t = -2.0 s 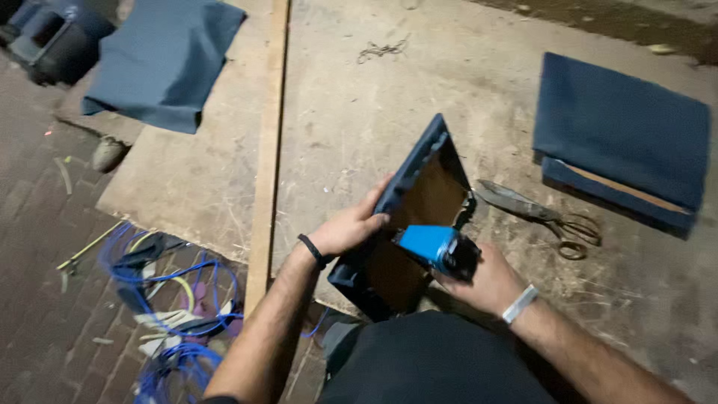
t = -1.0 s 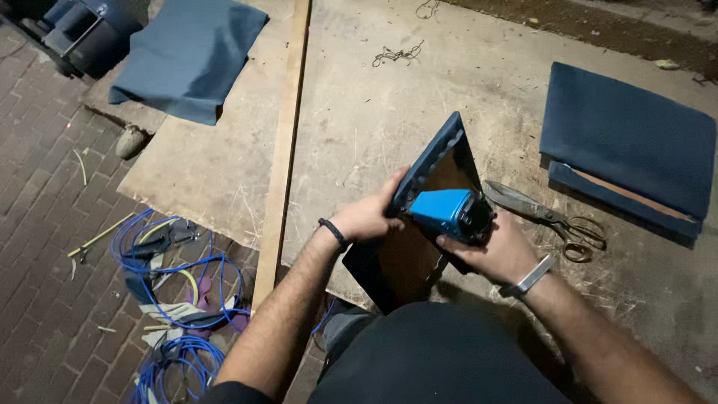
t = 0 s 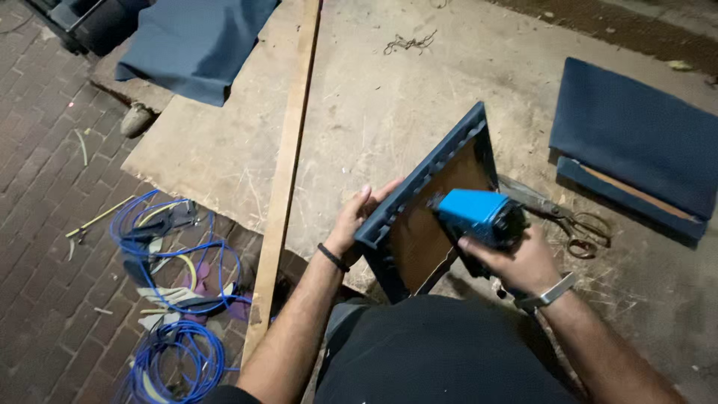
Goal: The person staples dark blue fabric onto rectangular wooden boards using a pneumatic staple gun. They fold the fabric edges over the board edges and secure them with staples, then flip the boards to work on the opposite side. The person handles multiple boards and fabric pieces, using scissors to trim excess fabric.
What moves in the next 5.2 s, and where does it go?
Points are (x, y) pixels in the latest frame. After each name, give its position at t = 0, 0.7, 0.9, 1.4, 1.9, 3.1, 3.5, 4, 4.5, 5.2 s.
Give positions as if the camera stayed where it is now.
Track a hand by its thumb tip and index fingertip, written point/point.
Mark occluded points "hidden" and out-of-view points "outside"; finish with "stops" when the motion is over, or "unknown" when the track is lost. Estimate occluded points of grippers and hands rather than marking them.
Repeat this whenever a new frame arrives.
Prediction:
blue pneumatic staple gun: (480, 219) (515, 241) (519, 262) (559, 269) stops
blue upholstered board: (426, 204) (424, 208) (424, 204) (416, 216) (425, 202) (604, 126) stops
blue fabric sheet: (196, 45) (196, 45) (196, 45) (196, 45) (196, 45) outside outside outside (276, 29) (402, 200)
left hand: (369, 182)/(404, 181) (363, 223)/(367, 199) (377, 219)/(372, 188) (347, 264)/(374, 225) (376, 268)/(356, 210) (197, 72)/(165, 75) (173, 56)/(147, 82) (158, 45)/(165, 53) (266, 151)/(287, 144) (302, 209)/(297, 200)
right hand: (467, 243)/(484, 223) (504, 264)/(517, 258) (508, 284)/(536, 250) (523, 242)/(517, 243) (514, 224)/(504, 227) (418, 215)/(430, 194) (415, 194)/(430, 184) (408, 196)/(438, 182) (448, 200)/(461, 201) (454, 280)/(471, 272)

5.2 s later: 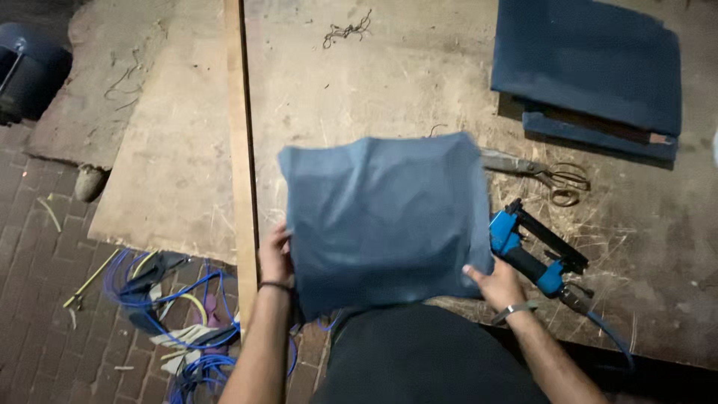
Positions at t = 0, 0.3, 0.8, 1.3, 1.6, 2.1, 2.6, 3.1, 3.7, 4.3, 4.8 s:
blue fabric sheet: (387, 222) (397, 224) (382, 200) (383, 220) (388, 214) (393, 210) (392, 183) (383, 194) (381, 220) (386, 211) (385, 203)
left hand: (297, 237)/(291, 229) (304, 251)/(294, 251) (271, 216)/(279, 214) (280, 246)/(283, 247) (292, 245)/(290, 251) (288, 175)/(284, 177) (288, 181)/(281, 178) (296, 242)/(283, 243) (287, 265)/(290, 273) (285, 261)/(288, 265) (289, 258)/(289, 263)
right hand: (464, 267)/(479, 254) (486, 252)/(496, 252) (511, 219)/(511, 221) (505, 232)/(506, 234) (501, 240)/(508, 236) (480, 175)/(494, 157) (478, 165)/(478, 159) (471, 212)/(479, 193) (482, 248)/(491, 245) (497, 235)/(504, 227) (490, 234)/(498, 217)

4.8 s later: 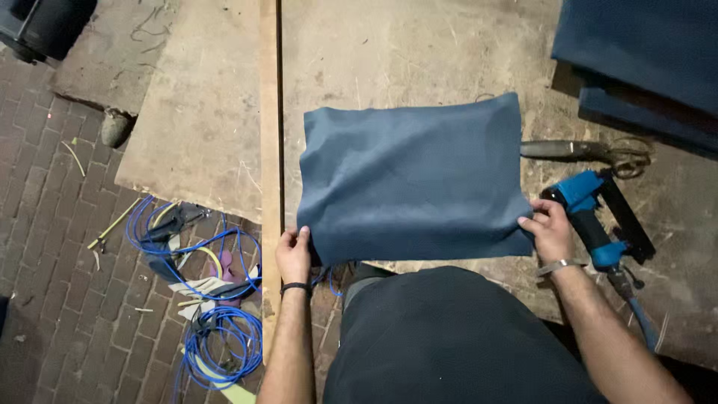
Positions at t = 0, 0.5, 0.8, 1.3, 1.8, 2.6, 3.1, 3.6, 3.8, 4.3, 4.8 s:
blue fabric sheet: (415, 182) (417, 193) (414, 187) (416, 175) (414, 173) (413, 173) (417, 180) (445, 210) (407, 248) (380, 267) (367, 266)
plywood board with printed letters: hidden hidden hidden hidden hidden hidden hidden (440, 134) (403, 172) (401, 193) (398, 184)
left hand: (306, 228)/(305, 233) (309, 145)/(300, 142) (304, 134)/(299, 130) (314, 128)/(300, 116) (385, 186)/(379, 168) (368, 169)/(356, 144) (358, 206)/(317, 197) (313, 188)/(298, 173) (307, 196)/(304, 182) (419, 206)/(426, 193) (492, 262)/(484, 242)
right hand: (520, 217)/(531, 200) (522, 143)/(546, 135) (522, 116)/(546, 98) (516, 117)/(535, 105) (438, 160)/(439, 126) (447, 135)/(476, 101) (469, 117)/(488, 102) (658, 61)/(633, 43) (519, 190)/(524, 167) (499, 276)/(499, 269) (485, 287)/(482, 296)

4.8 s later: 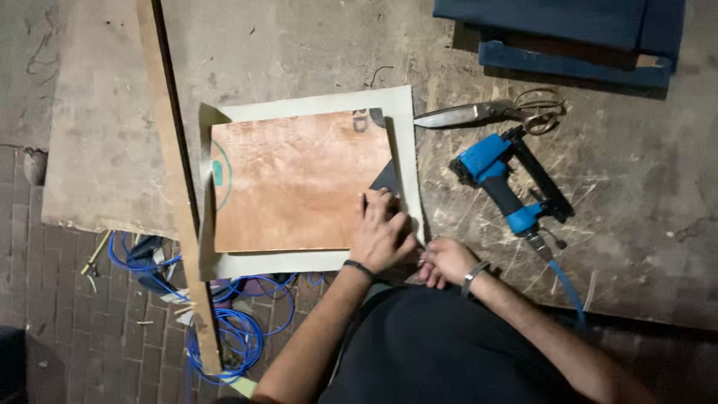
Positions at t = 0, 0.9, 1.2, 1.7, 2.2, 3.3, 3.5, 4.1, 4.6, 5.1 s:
blue pneumatic staple gun: (512, 182) (512, 182) (512, 182) (512, 182) (509, 164) (481, 209) (511, 182) (537, 183) stops
blue fabric sheet: (309, 263) (319, 252) (324, 258) (311, 256) (314, 257) (315, 258) (308, 260) (338, 260) (196, 166) (228, 141)
plywood board with printed letters: (305, 182) (313, 175) (322, 181) (313, 181) (314, 182) (310, 183) (306, 184) (328, 185) (259, 169) (287, 163)
left hand: (415, 236)/(405, 217) (402, 196)/(387, 169) (405, 208)/(396, 179) (412, 230)/(397, 178) (409, 225)/(397, 189) (402, 212)/(395, 187) (381, 206)/(375, 183) (227, 159)/(229, 163) (202, 59)/(206, 55) (173, 11)/outside
right hand: (426, 255)/(425, 264) (425, 258)/(428, 274) (413, 251)/(419, 266) (403, 223)/(409, 235) (509, 206)/(523, 155) (483, 232)/(496, 208) (509, 210)/(530, 171) (372, 205)/(384, 155) (313, 140)/(324, 142) outside/(243, 12)

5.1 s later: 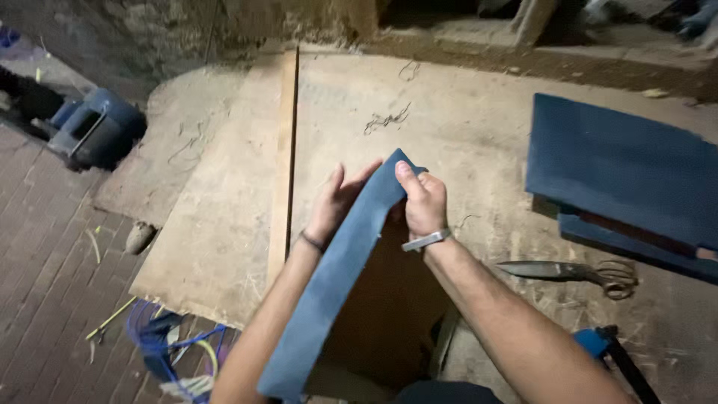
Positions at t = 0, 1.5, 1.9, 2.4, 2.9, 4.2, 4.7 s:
blue pneumatic staple gun: (608, 357) (537, 314) (397, 212) (480, 293) (459, 357) hidden (476, 299)
blue fabric sheet: (342, 264) (310, 264) (306, 268) (292, 255) (295, 266) (301, 236) (304, 228)
plywood board with printed letters: (387, 297) (373, 287) (360, 297) (349, 290) (344, 288) (350, 278) (351, 270)
left hand: (346, 165)/(381, 156) (354, 221)/(360, 170) (354, 229)/(357, 170) (243, 263)/(300, 226) (239, 264)/(301, 234) (291, 304)/(275, 263) (296, 297)/(279, 256)
right hand: (405, 165)/(393, 176) (521, 343)/(547, 349) (396, 243)/(400, 231) (480, 319)/(497, 278) (325, 320)/(313, 337) (453, 305)/(476, 286) (465, 333)/(489, 329)

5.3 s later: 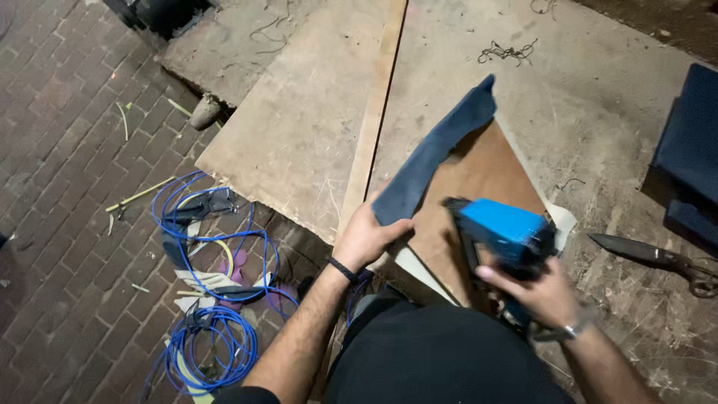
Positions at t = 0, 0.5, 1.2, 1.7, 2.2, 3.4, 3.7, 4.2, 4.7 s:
blue pneumatic staple gun: (505, 238) (601, 312) outside outside outside outside (668, 338) outside outside
blue fabric sheet: (432, 155) (430, 151) (552, 196) (523, 86) (496, 170) (479, 143) (493, 144) (490, 151) (456, 176)
plywood board with printed letters: (471, 196) (478, 218) (524, 245) (500, 193) (552, 189) (521, 197) (529, 201) (538, 190) (513, 234)
left hand: (410, 227)/(394, 184) (404, 220)/(395, 186) (490, 217)/(542, 170) (385, 166)/(409, 162) (508, 178)/(507, 131) (460, 230)/(448, 167) (464, 238)/(452, 169) (459, 240)/(451, 168) (433, 250)/(430, 201)
right hand: (488, 276)/(500, 260) (578, 328)/(617, 308) (574, 214)/(589, 130) (614, 185)/(602, 203) (471, 229)/(458, 244) (526, 280)/(551, 264) (573, 330)/(608, 309) (501, 294)/(503, 273) (586, 308)/(612, 283)

